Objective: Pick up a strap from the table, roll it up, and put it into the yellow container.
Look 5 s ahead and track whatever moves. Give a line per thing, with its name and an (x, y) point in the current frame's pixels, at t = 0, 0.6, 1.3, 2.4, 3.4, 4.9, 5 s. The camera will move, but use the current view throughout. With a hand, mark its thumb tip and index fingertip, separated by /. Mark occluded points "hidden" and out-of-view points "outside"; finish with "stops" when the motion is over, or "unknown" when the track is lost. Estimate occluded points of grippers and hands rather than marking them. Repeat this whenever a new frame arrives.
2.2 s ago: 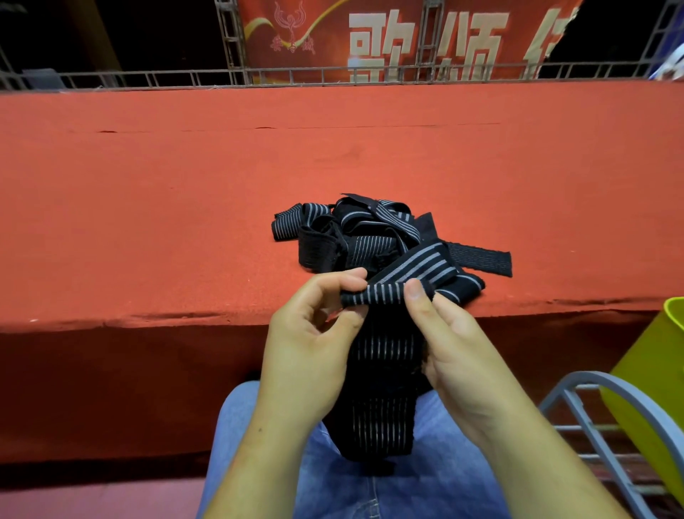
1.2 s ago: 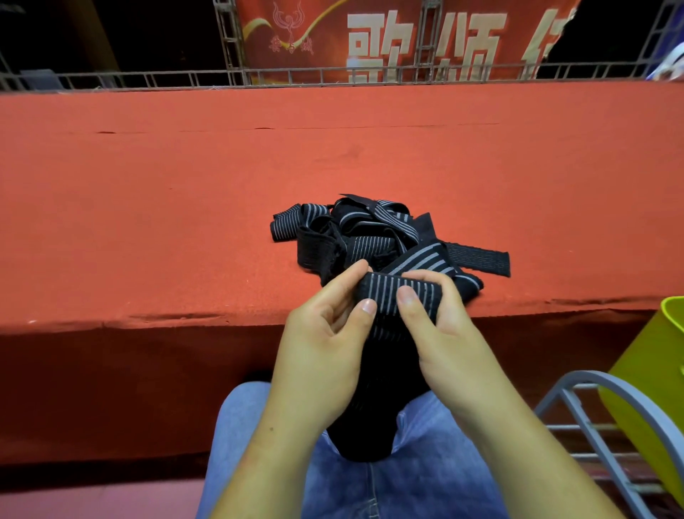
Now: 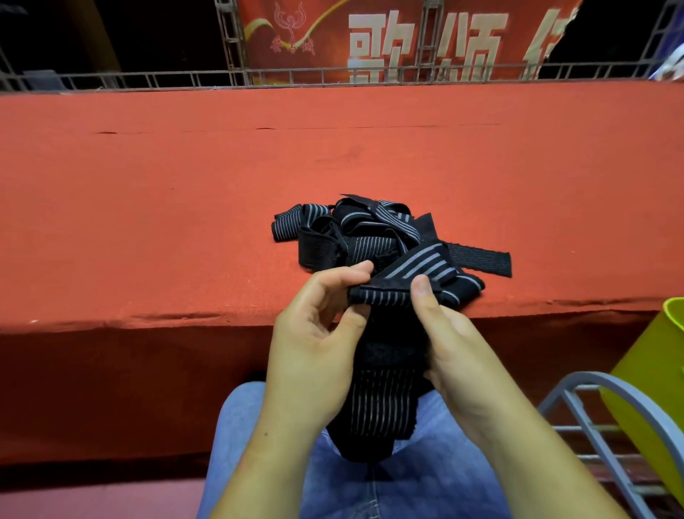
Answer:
black strap with thin grey stripes: (387, 342) (391, 341) (387, 333) (395, 331) (400, 328) (404, 324) (407, 324)
left hand: (360, 312)/(369, 283) (362, 320)/(376, 287) (361, 298)/(361, 266) (366, 311)/(384, 280) (369, 302)/(376, 269) (376, 319)/(395, 281) (379, 320)/(397, 280)
right hand: (419, 277)/(371, 291) (409, 292)/(379, 291) (398, 303)/(383, 291) (418, 278)/(379, 286) (407, 291)/(406, 270) (413, 281)/(387, 287) (411, 284)/(391, 287)

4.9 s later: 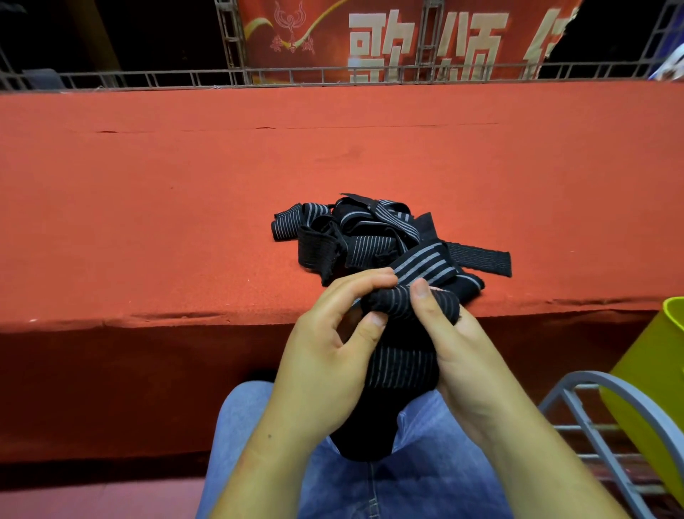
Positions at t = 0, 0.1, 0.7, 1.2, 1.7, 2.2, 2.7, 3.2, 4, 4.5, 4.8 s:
black strap with thin grey stripes: (404, 323) (407, 323) (401, 316) (394, 314) (398, 314) (400, 316) (400, 310) (407, 311) (398, 313) (444, 314) (494, 310)
left hand: (376, 318)/(395, 280) (378, 319)/(397, 279) (382, 302)/(379, 262) (373, 306)/(364, 261) (384, 306)/(363, 255) (383, 306)/(386, 274) (372, 318)/(382, 277) (385, 332)/(392, 286) (378, 315)/(376, 280) (426, 313)/(415, 284) (485, 309)/(481, 276)
right hand: (413, 280)/(387, 286) (410, 283)/(391, 286) (394, 309)/(402, 268) (397, 303)/(392, 280) (399, 299)/(393, 291) (401, 294)/(396, 292) (409, 286)/(387, 290) (407, 308)/(402, 297) (389, 324)/(398, 294) (442, 322)/(444, 291) (495, 322)/(493, 297)

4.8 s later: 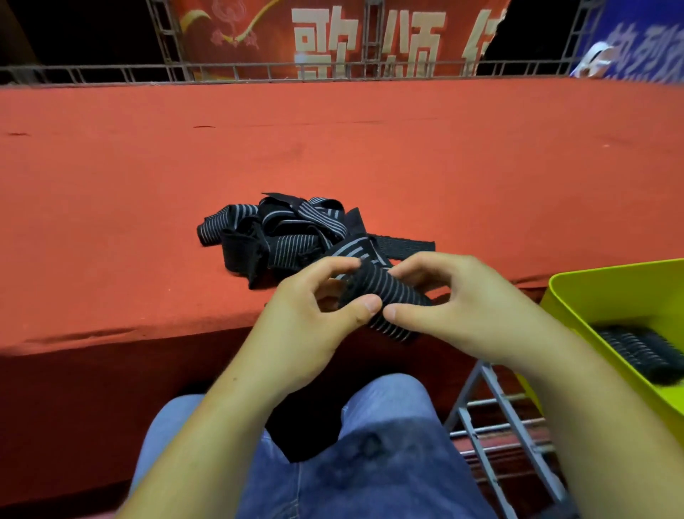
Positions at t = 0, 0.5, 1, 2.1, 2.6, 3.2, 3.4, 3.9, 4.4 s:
black strap with thin grey stripes: (385, 301) (557, 262) (636, 311) (571, 352) (566, 349) hidden hidden hidden hidden
left hand: (376, 301)/(370, 269) (528, 254)/(517, 227) (569, 319)/(591, 290) (575, 337)/(601, 303) (570, 338)/(593, 301) (492, 297)/(502, 268) (417, 281)/(423, 254) (293, 268)/(276, 246) (289, 253)/(287, 261)
right hand: (386, 312)/(385, 289) (556, 267)/(562, 267) (627, 313)/(663, 323) (555, 365)/(586, 353) (555, 354)/(581, 336) (562, 259)/(591, 267) (482, 255)/(506, 261) (323, 261)/(322, 248) (313, 247)/(320, 234)

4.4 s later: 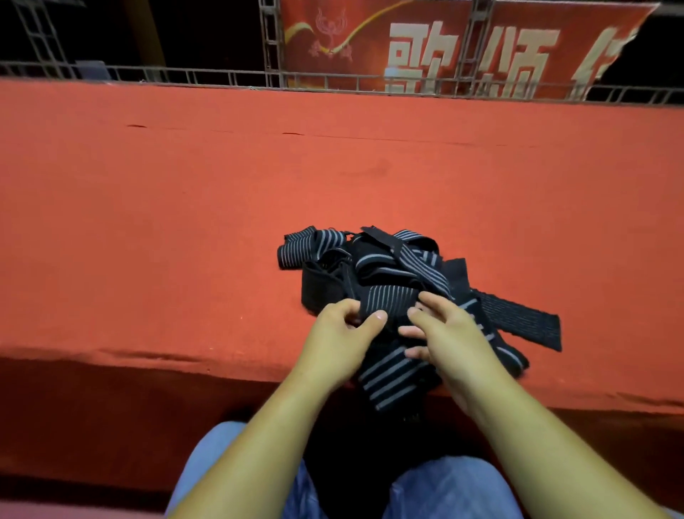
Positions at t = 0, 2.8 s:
black strap with thin grey stripes: (379, 303) (269, 332)
left hand: (384, 313)/(378, 320) (203, 290)/(202, 301)
right hand: (411, 308)/(419, 289) (375, 319)/(382, 303)

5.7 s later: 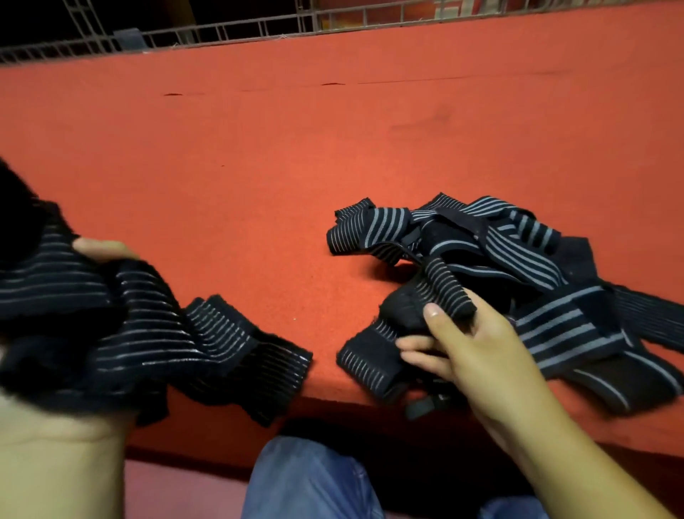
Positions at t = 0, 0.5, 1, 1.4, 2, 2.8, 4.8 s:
black strap with thin grey stripes: hidden hidden (322, 358) (394, 382) (449, 443) outside outside
right hand: (426, 307)/(418, 292) (373, 330)/(362, 300) (389, 384)/(319, 331) (413, 354)/(377, 318) (482, 323)/(431, 334) outside/(513, 432) unknown

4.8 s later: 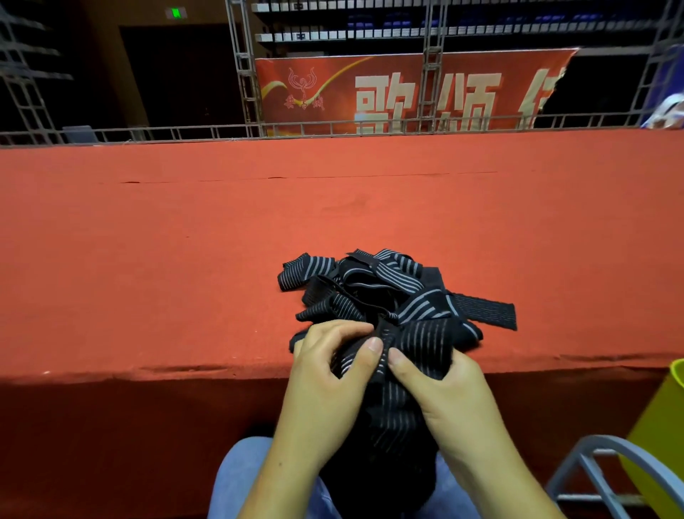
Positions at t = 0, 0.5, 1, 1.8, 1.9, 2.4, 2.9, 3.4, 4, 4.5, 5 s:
black strap with thin grey stripes: (395, 396) (400, 401) (379, 390) (379, 365) (378, 366) (392, 387) (368, 391) (358, 408) (376, 391) (371, 417) (375, 409)
left hand: (378, 342)/(379, 329) (367, 344)/(384, 342) (319, 336)/(350, 318) (243, 339)/(256, 326) (246, 340)/(252, 324) (354, 322)/(389, 332) (326, 318)/(326, 300) (303, 308)/(312, 295) (334, 326)/(351, 315) (301, 317)/(324, 311) (353, 330)/(364, 326)

